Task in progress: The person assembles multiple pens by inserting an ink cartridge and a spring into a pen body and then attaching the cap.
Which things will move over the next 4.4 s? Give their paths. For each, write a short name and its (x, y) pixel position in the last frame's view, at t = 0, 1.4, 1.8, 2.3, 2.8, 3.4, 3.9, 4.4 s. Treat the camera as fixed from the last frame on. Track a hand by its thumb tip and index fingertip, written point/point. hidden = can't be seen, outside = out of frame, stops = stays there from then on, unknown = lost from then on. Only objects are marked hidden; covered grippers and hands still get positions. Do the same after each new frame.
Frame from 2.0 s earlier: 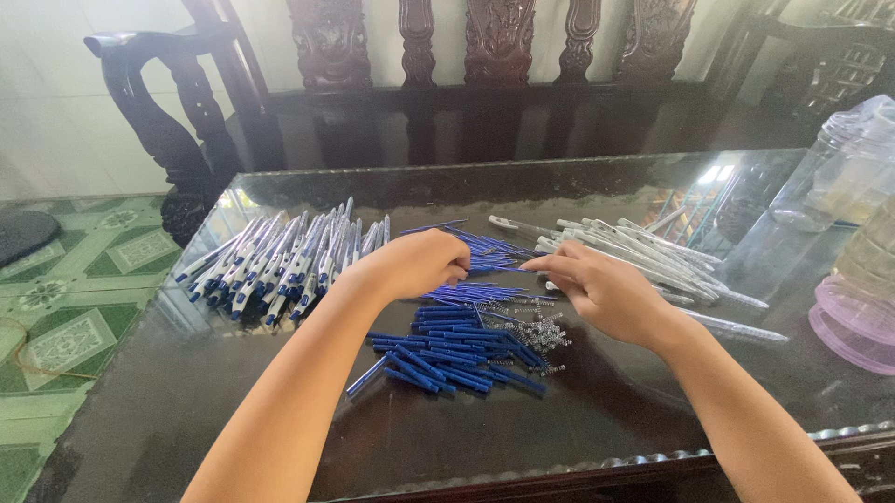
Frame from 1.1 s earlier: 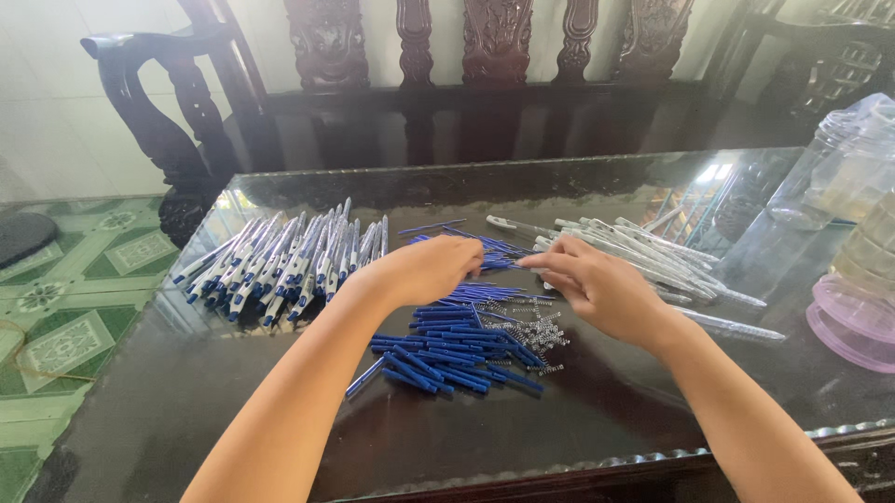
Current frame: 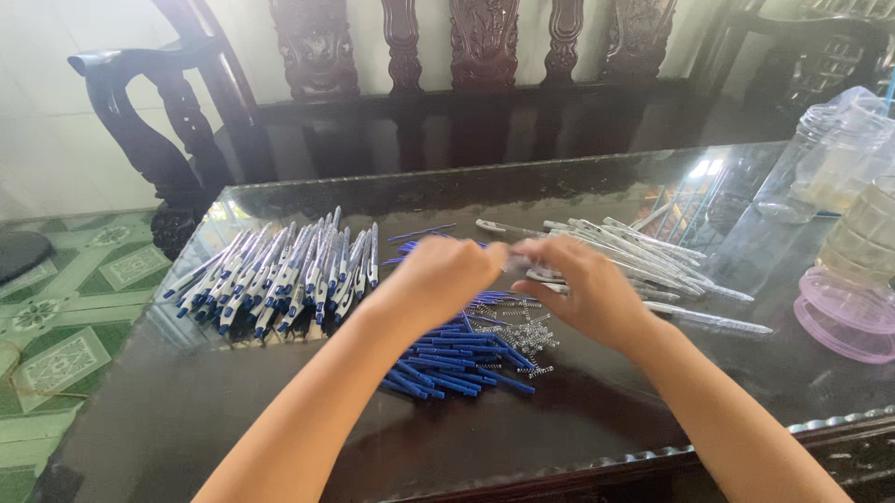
white and clear pen body: (538, 272) (534, 290) (529, 296) (531, 296) (532, 297) (531, 296) (534, 289) (542, 281)
thin blue ink cartridge: hidden hidden (496, 294) (498, 295) (500, 296) (498, 293) (501, 284) (504, 275)
left hand: (480, 269)/(480, 267) (477, 306)/(476, 300) (490, 301)/(489, 291) (485, 312)/(492, 306) (487, 310)/(492, 297) (494, 305)/(494, 293) (500, 289)/(494, 289) (501, 279)/(498, 277)
right hand: (516, 285)/(518, 254) (528, 292)/(528, 292) (519, 299)/(518, 295) (526, 298)/(522, 293) (525, 297)/(518, 290) (525, 298)/(519, 294) (526, 288)/(520, 292) (527, 279)/(515, 279)

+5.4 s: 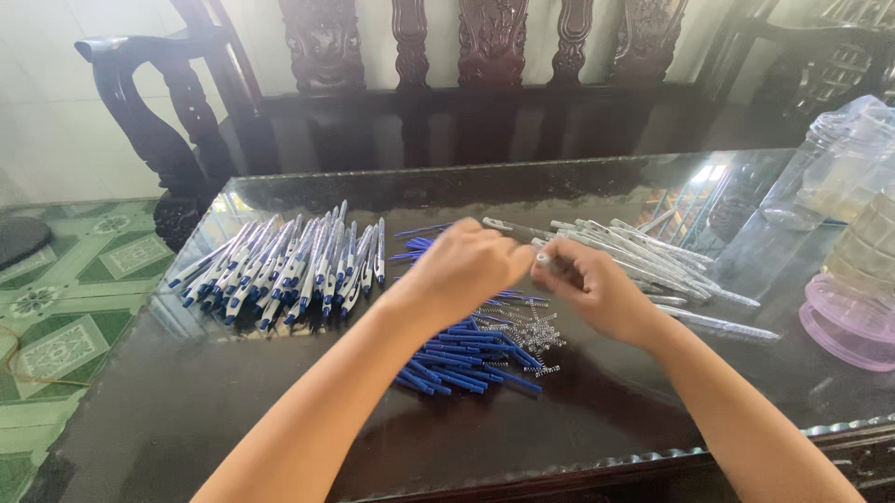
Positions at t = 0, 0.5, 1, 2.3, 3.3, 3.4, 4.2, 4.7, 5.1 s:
left hand: (497, 262)/(508, 272) (485, 250)/(478, 246) (512, 292)/(503, 261) (436, 277)/(437, 266) (438, 274)/(437, 262) (438, 274)/(437, 262) (469, 268)/(465, 263) (486, 267)/(480, 277) (529, 287)/(511, 270)
right hand: (540, 274)/(536, 273) (550, 254)/(539, 264) (537, 277)/(527, 251) (543, 279)/(517, 272) (546, 278)/(524, 271) (547, 276)/(525, 269) (542, 280)/(525, 250) (537, 282)/(529, 249) (533, 289)/(528, 244)

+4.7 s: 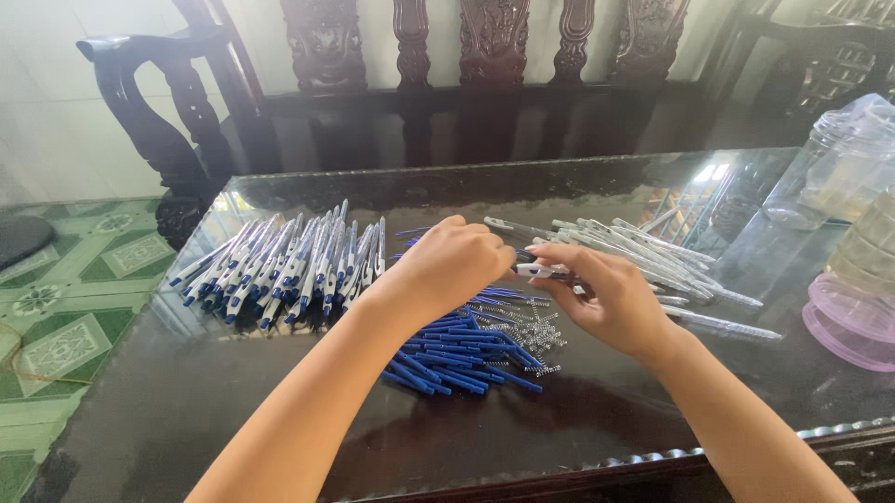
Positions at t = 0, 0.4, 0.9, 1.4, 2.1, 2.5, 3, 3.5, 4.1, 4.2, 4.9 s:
white and clear pen body: (551, 274) (552, 280) (334, 211) hidden hidden hidden hidden hidden hidden hidden hidden
white and clear pen body: (666, 299) (666, 299) (666, 299) (592, 298) (571, 287) (552, 285) (547, 287) (581, 281) (564, 278) stops
left hand: (488, 266)/(482, 276) (531, 287)/(512, 269) (319, 226)/(312, 233) (271, 234)/(272, 239) (485, 311)/(483, 310) (505, 288)/(507, 285) (516, 295)/(521, 277) (461, 265)/(455, 264) (426, 263)/(428, 265) (427, 259)/(428, 262) (483, 271)/(475, 271)
right hand: (539, 281)/(530, 248) (534, 288)/(530, 243) (605, 281)/(580, 280) (590, 305)/(576, 291) (550, 295)/(566, 302) (538, 291)/(540, 294) (538, 296)/(521, 285) (565, 258)/(538, 231) (554, 282)/(538, 272) (555, 284)/(540, 275) (555, 290)/(520, 271)

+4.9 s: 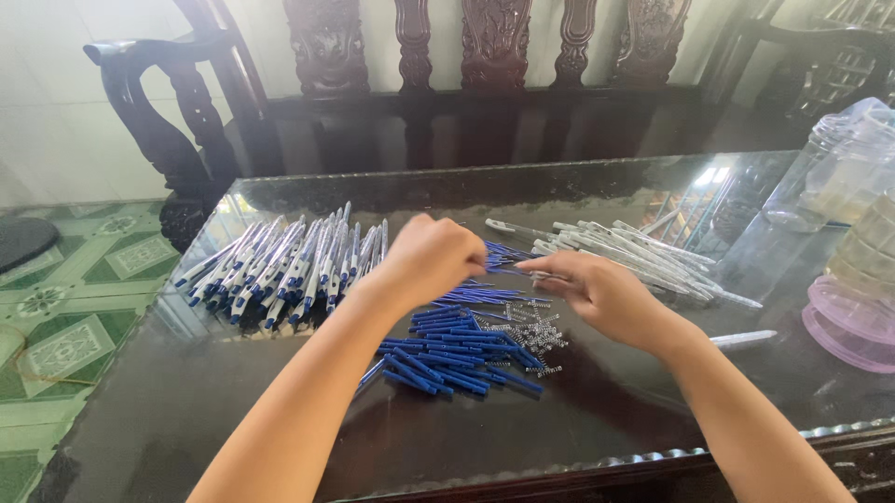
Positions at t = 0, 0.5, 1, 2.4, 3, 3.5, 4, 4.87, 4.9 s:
white and clear pen body: (557, 278) (557, 283) (555, 286) (552, 281) (242, 204) hidden hidden hidden hidden
white and clear pen body: (724, 340) (724, 340) (724, 340) (724, 340) (733, 349) (642, 307) (554, 292) (544, 294) (544, 292)
left hand: (484, 271)/(476, 271) (431, 312)/(429, 305) (451, 297)/(451, 289) (514, 294)/(540, 254) (284, 239)/(275, 256) (299, 256)/(302, 244) (461, 321)/(464, 314) (479, 304)/(478, 294) (480, 304)/(478, 292)
right hand: (554, 289)/(520, 271) (546, 289)/(525, 281) (542, 288)/(523, 281) (537, 285)/(536, 276) (714, 371)/(685, 348) (625, 300)/(612, 315) (517, 297)/(533, 302) (513, 298)/(517, 300) (513, 297)/(517, 299)

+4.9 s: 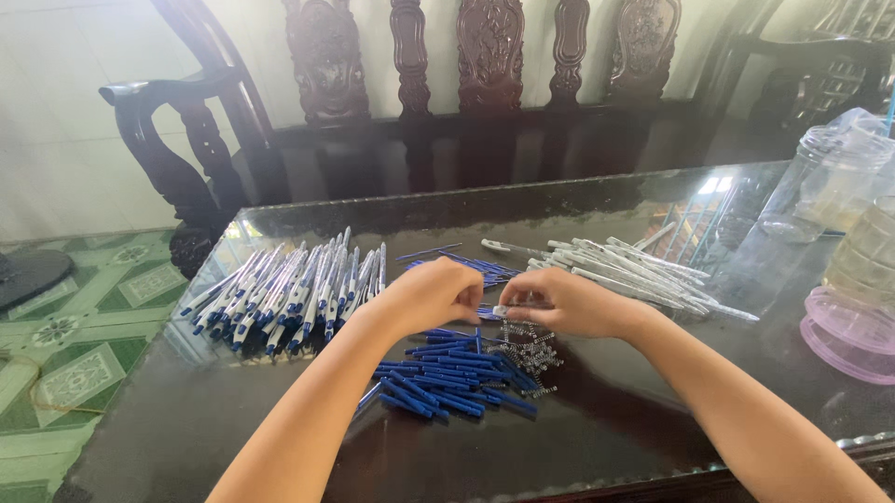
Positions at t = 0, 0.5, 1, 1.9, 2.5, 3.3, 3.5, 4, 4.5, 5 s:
white and clear pen body: (523, 310) (516, 303) (519, 293) (526, 283) (528, 275) (522, 301) (520, 297) (516, 299) (548, 276) (527, 294)
thin blue ink cartridge: (484, 307) (485, 297) (489, 288) (496, 273) (497, 278) (486, 299) hidden hidden hidden hidden
left hand: (472, 322)/(470, 311) (478, 307)/(479, 298) (490, 306)/(497, 287) (478, 284)/(494, 268) (493, 294)/(502, 263) (476, 302)/(489, 301) (477, 303)/(493, 302) (481, 299)/(495, 298) (439, 328)/(448, 322) (430, 336)/(432, 334)
right hand: (502, 314)/(507, 316) (499, 309)/(505, 310) (501, 311)/(501, 302) (503, 299)/(501, 265) (503, 287)/(506, 298) (495, 316)/(498, 314) (501, 301)/(489, 303) (498, 308)/(487, 302) (531, 248)/(515, 222) (511, 297)/(495, 288)

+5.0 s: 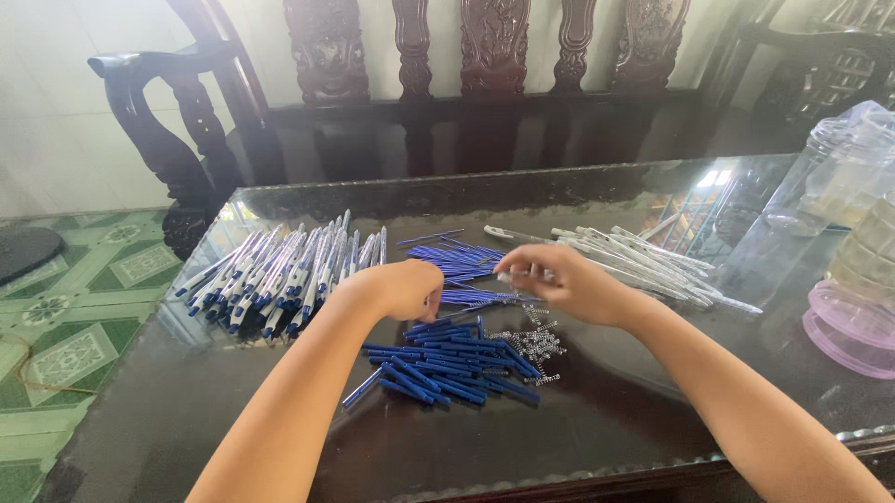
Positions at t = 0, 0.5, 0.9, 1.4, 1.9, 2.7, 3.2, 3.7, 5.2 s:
white and clear pen body: (531, 281) (529, 295) (529, 296) (528, 292) (528, 293) (533, 283) (536, 274) (536, 271) (544, 256)
blue pen cap tube: hidden hidden hidden hidden hidden hidden (464, 230) (460, 227) (483, 252)
left hand: (428, 321)/(429, 320) (420, 312)/(423, 311) (416, 307)/(421, 304) (433, 313)/(432, 305) (426, 320)/(430, 312) (436, 287)/(438, 282) (466, 245)/(472, 200) (463, 238)/(465, 200) (480, 264)/(480, 253)
right hand: (512, 284)/(496, 274) (511, 304)/(497, 297) (509, 307)/(492, 301) (506, 298)/(486, 292) (503, 298)/(487, 293) (511, 285)/(492, 281) (513, 272)/(490, 263) (514, 271)/(493, 260) (523, 256)/(514, 244)

